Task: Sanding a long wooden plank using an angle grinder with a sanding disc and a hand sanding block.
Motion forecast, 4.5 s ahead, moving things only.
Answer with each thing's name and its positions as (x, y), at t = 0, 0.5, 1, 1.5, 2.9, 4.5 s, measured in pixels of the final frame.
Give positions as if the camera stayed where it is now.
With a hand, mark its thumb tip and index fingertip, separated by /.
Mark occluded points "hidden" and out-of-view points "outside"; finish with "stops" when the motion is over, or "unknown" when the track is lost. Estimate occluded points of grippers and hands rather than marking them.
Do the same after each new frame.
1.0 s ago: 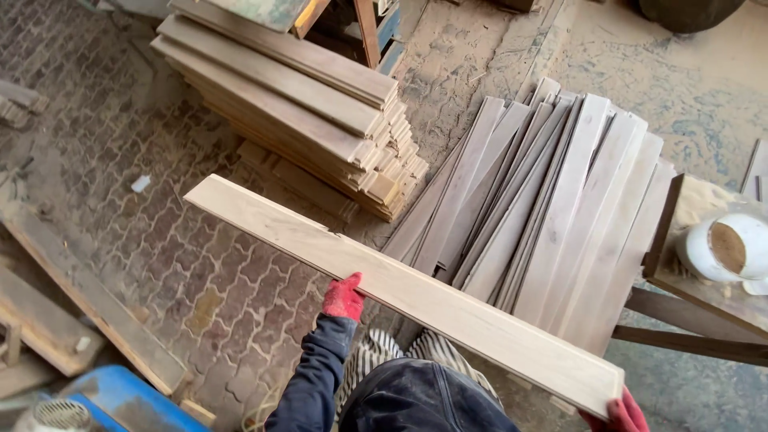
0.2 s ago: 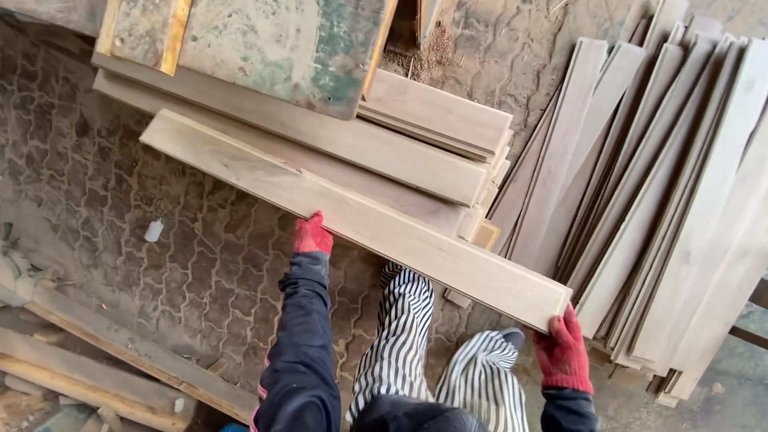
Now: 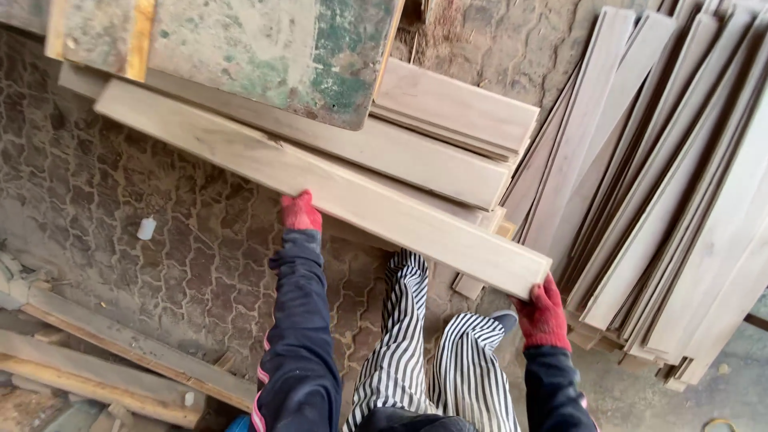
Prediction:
long pale wooden plank with a chipped edge: (324, 186) (304, 169) (309, 176) (285, 172) (354, 83) hidden
left hand: (303, 188)/(292, 185) (286, 175)/(268, 170) (293, 161)/(266, 174) (292, 163)/(255, 182) (441, 203)/(431, 183) outside
right hand: (535, 281)/(545, 269) (504, 249)/(514, 238) (448, 232)/(467, 238) (455, 243)/(464, 252) (489, 374)/(489, 370) outside

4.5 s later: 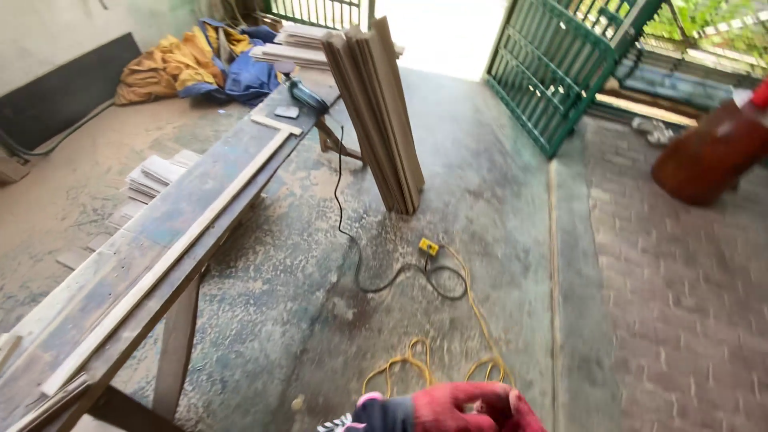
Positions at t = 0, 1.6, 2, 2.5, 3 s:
long thin brown wooden plank: hidden (396, 69) (396, 69) (419, 75) (406, 93)
left hand: (490, 414)/(492, 395) (303, 127)/(282, 118) (329, 116)/(308, 110) (338, 100)/(319, 108) (356, 127)/(339, 133)
right hand: (520, 380)/(497, 373) (382, 4)/outside (388, 22)/(377, 4) (419, 25)/(418, 17) (416, 44)/(412, 42)

